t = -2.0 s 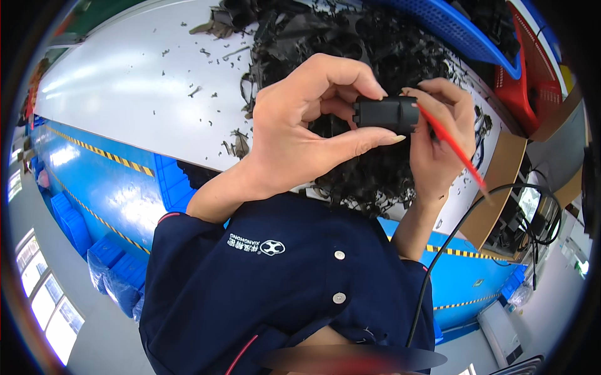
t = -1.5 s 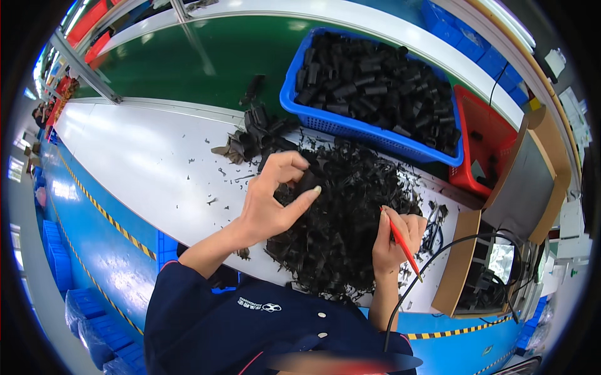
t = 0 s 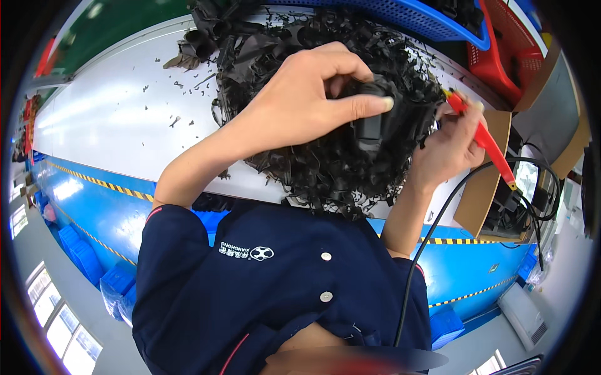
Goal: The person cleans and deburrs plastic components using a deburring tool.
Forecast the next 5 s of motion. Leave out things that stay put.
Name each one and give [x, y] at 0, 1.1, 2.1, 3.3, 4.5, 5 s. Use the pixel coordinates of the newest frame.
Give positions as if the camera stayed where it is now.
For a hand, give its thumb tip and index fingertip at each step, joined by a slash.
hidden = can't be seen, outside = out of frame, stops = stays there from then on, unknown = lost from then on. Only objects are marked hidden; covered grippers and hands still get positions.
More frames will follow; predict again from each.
red deburring tool: [486, 141] [462, 153] [444, 124] [457, 129] [481, 166] [487, 127]
black plastic connector sleeve: [373, 117] [385, 115] [369, 142] [381, 90] [377, 170] [357, 116]
left hand: [372, 106]/[364, 89] [387, 118]/[376, 106] [372, 143]/[384, 125] [377, 117]/[384, 77] [380, 168]/[382, 148] [375, 150]/[376, 112]
right hand: [477, 108]/[459, 99] [412, 109]/[417, 100] [411, 80]/[420, 79] [435, 109]/[415, 99] [459, 98]/[460, 95] [454, 89]/[454, 84]

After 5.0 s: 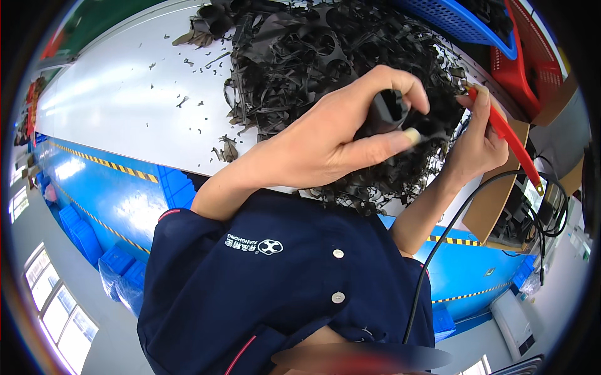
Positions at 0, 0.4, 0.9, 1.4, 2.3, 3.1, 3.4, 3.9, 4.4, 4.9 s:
red deburring tool: [510, 136] [494, 133] [502, 142] [493, 152] [480, 137] [467, 109] [498, 151] [473, 144] [476, 157] [472, 127]
black plastic connector sleeve: [388, 111] [385, 93] [395, 90] [390, 91] [396, 106] [401, 140] [385, 103] [389, 107] [397, 113] [388, 100]
left hand: [403, 149]/[407, 108] [411, 120]/[417, 85] [410, 120]/[409, 69] [389, 96]/[371, 69] [392, 118]/[376, 93] [403, 148]/[391, 102] [378, 125]/[379, 85] [370, 123]/[378, 83] [374, 130]/[385, 102] [371, 115]/[377, 91]
right hand: [481, 93]/[481, 88] [485, 116]/[464, 101] [505, 137]/[476, 112] [497, 150]/[458, 126] [482, 128]/[447, 112] [431, 83]/[436, 84] [505, 141]/[469, 118] [476, 135]/[433, 118] [438, 108]/[433, 99] [469, 114]/[435, 102]

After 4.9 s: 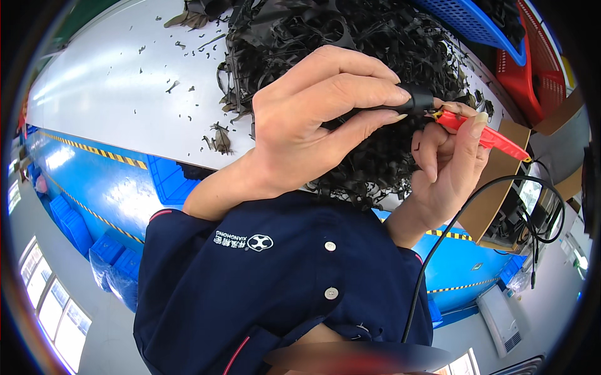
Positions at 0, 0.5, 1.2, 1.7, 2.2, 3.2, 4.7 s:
red deburring tool: [484, 136] [483, 155] [498, 160] [482, 165] [475, 157] [496, 145] [484, 149]
black plastic connector sleeve: [402, 99] [408, 107] [386, 86] outside hidden hidden hidden
black plastic connector sleeve: hidden hidden hidden hidden hidden [423, 101] [420, 70]
left hand: [381, 113]/[393, 90] [385, 127]/[400, 111] [372, 110]/[375, 58] outside unknown
right hand: [482, 122]/[449, 106] [448, 97]/[446, 92] [468, 109]/[463, 99] [454, 116]/[453, 113] [445, 106]/[446, 106] [461, 87]/[449, 73] [459, 133]/[434, 110]

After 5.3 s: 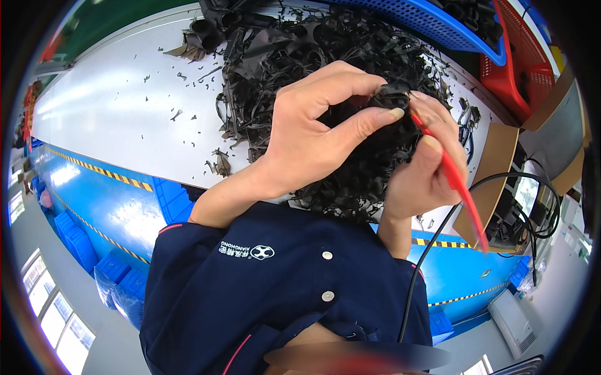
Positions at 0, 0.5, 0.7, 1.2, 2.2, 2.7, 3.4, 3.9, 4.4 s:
red deburring tool: [453, 174] [464, 185] [474, 175] [458, 116] [459, 147] [456, 155] [451, 140] [463, 170] [447, 137]
black plastic connector sleeve: [393, 101] [392, 161] [382, 173] [323, 109] [367, 131] [365, 131] [363, 122] [379, 121] outside
left hand: [382, 113]/[382, 90] [398, 188]/[387, 161] [395, 209]/[387, 155] [353, 159]/[345, 67] [358, 147]/[368, 103] [361, 146]/[365, 100] [346, 131]/[360, 101] [349, 132]/[366, 107] outside
right hand: [434, 136]/[425, 111] [442, 108]/[449, 102] [444, 100]/[451, 97] [421, 85]/[425, 83] [466, 141]/[422, 127] [452, 143]/[412, 131] [447, 127]/[413, 119] [419, 108]/[420, 101] [413, 102]/[410, 99]

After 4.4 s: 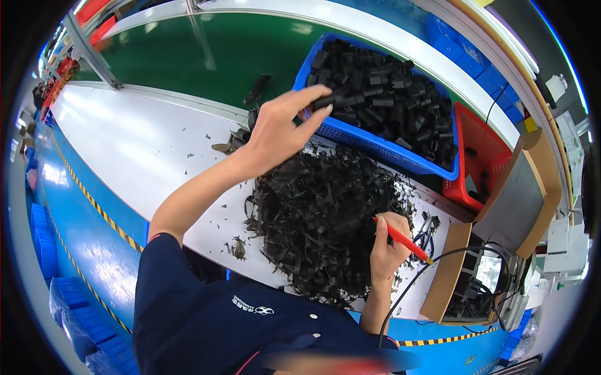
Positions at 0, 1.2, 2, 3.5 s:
red deburring tool: [404, 240] [432, 256] [423, 245] [403, 264]
black plastic connector sleeve: hidden [365, 226] [371, 217] [370, 242]
left hand: [324, 115]/[326, 96] [372, 205]/[369, 201] [370, 221]/[368, 213] [369, 250]/[365, 244]
right hand: [382, 219]/[380, 218] [426, 241]/[408, 229] [411, 235]/[397, 225] [393, 221]/[403, 220]

